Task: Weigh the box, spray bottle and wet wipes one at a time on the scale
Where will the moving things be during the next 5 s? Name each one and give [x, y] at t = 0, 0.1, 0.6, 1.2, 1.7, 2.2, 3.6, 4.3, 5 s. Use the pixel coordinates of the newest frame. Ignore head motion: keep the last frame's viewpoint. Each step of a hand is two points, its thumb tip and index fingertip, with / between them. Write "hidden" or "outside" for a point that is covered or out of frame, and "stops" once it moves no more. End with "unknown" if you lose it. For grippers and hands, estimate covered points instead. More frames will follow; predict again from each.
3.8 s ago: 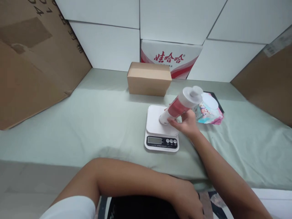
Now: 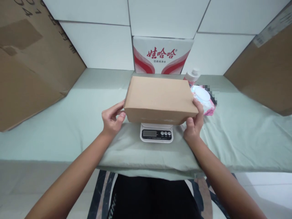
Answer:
small brown cardboard box: [160, 100] [159, 100] [149, 79] [140, 75] [139, 71] stops
white bottle with pink label: [190, 80] [190, 80] [190, 80] [190, 80] [190, 80] [185, 85] [161, 95] [177, 82] [179, 81]
left hand: [125, 113]/[126, 102] [125, 113]/[126, 102] [114, 97]/[119, 90] [124, 82]/[119, 75] [139, 95]/[142, 89] [140, 95]/[142, 90] [139, 94]/[141, 90] stops
right hand: [188, 119]/[192, 99] [188, 119]/[192, 99] [180, 101]/[187, 74] [154, 74]/[156, 70] [174, 77]/[173, 76] [176, 93]/[188, 80] [187, 92]/[181, 87] [165, 97]/[170, 89] [173, 95]/[182, 86]

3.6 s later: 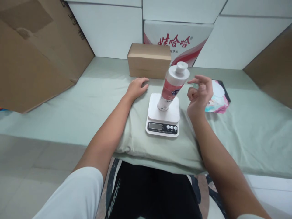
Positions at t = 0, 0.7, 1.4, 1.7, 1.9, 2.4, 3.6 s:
white bottle with pink label: [172, 87] [191, 73] [192, 73] [194, 70] stops
pink and teal wet wipes pack: [216, 97] [216, 97] [216, 97] [216, 97] [216, 97] [210, 94] [158, 101]
left hand: [147, 85]/[149, 81] [147, 85]/[150, 82] [147, 85]/[150, 82] [147, 85]/[150, 81] [146, 84]/[149, 74] stops
right hand: [201, 84]/[195, 79] [175, 89]/[182, 81] [183, 88]/[194, 79] [177, 86]/[194, 73] [191, 81]/[220, 63] [201, 96]/[220, 85] [167, 112]/[158, 86]

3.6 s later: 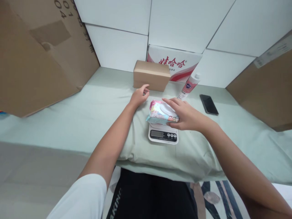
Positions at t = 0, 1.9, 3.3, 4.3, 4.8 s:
white bottle with pink label: [189, 87] hidden [175, 101] [197, 96] [197, 96]
pink and teal wet wipes pack: [163, 113] [206, 107] stops
left hand: [148, 93]/[149, 86] [146, 91]/[148, 87] [143, 90]/[145, 87] [139, 86]/[139, 82] [133, 77]/[134, 76]

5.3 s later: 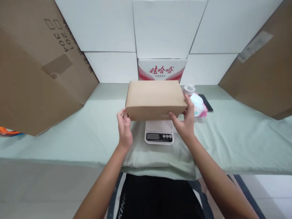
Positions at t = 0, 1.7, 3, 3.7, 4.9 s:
small brown cardboard box: [156, 100] [147, 88] stops
white bottle with pink label: [188, 94] [188, 94] [184, 98] [165, 104] [183, 97]
left hand: [127, 117]/[127, 109] [132, 99]/[128, 92] [150, 103]/[152, 107] [148, 102]/[151, 105] [146, 99]/[149, 103]

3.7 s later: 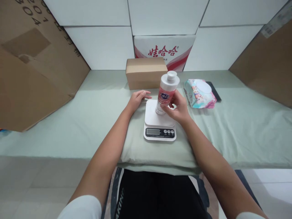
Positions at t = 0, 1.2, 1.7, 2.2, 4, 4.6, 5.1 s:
white bottle with pink label: [167, 93] [188, 84] stops
pink and teal wet wipes pack: [200, 94] [200, 94] [201, 96] hidden [216, 114] [214, 105] [214, 105]
left hand: [147, 90]/[151, 94] [144, 88]/[148, 93] [144, 87]/[149, 93] [143, 87]/[148, 92] [143, 86]/[148, 92] [118, 83]/[122, 82] [126, 80]/[128, 78]
right hand: [160, 105]/[163, 95] [179, 91]/[187, 84] [190, 96]/[203, 82] unknown

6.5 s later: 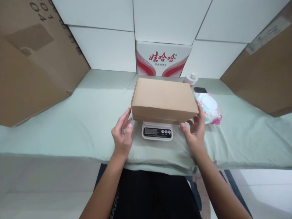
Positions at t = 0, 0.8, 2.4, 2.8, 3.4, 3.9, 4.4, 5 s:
small brown cardboard box: [164, 101] [147, 69] [146, 75] stops
white bottle with pink label: [189, 83] [189, 83] [186, 87] [182, 86] [164, 95] [187, 82] [184, 84] [183, 81]
left hand: [131, 123]/[129, 110] [129, 88]/[120, 74] [145, 97]/[145, 95] stops
right hand: [180, 123]/[199, 104] [161, 85]/[174, 68] [174, 94]/[189, 83] [165, 100]/[170, 96] [159, 110]/[158, 100] [172, 92]/[177, 87] [176, 92]/[184, 84] [190, 108]/[208, 94]

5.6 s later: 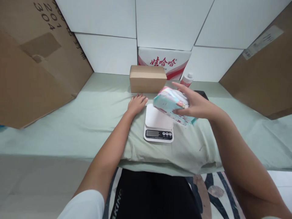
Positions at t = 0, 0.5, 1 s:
pink and teal wet wipes pack: [174, 106] [155, 111] [154, 110]
right hand: [173, 112]/[171, 85] [162, 119]/[149, 95] [158, 120]/[146, 97]

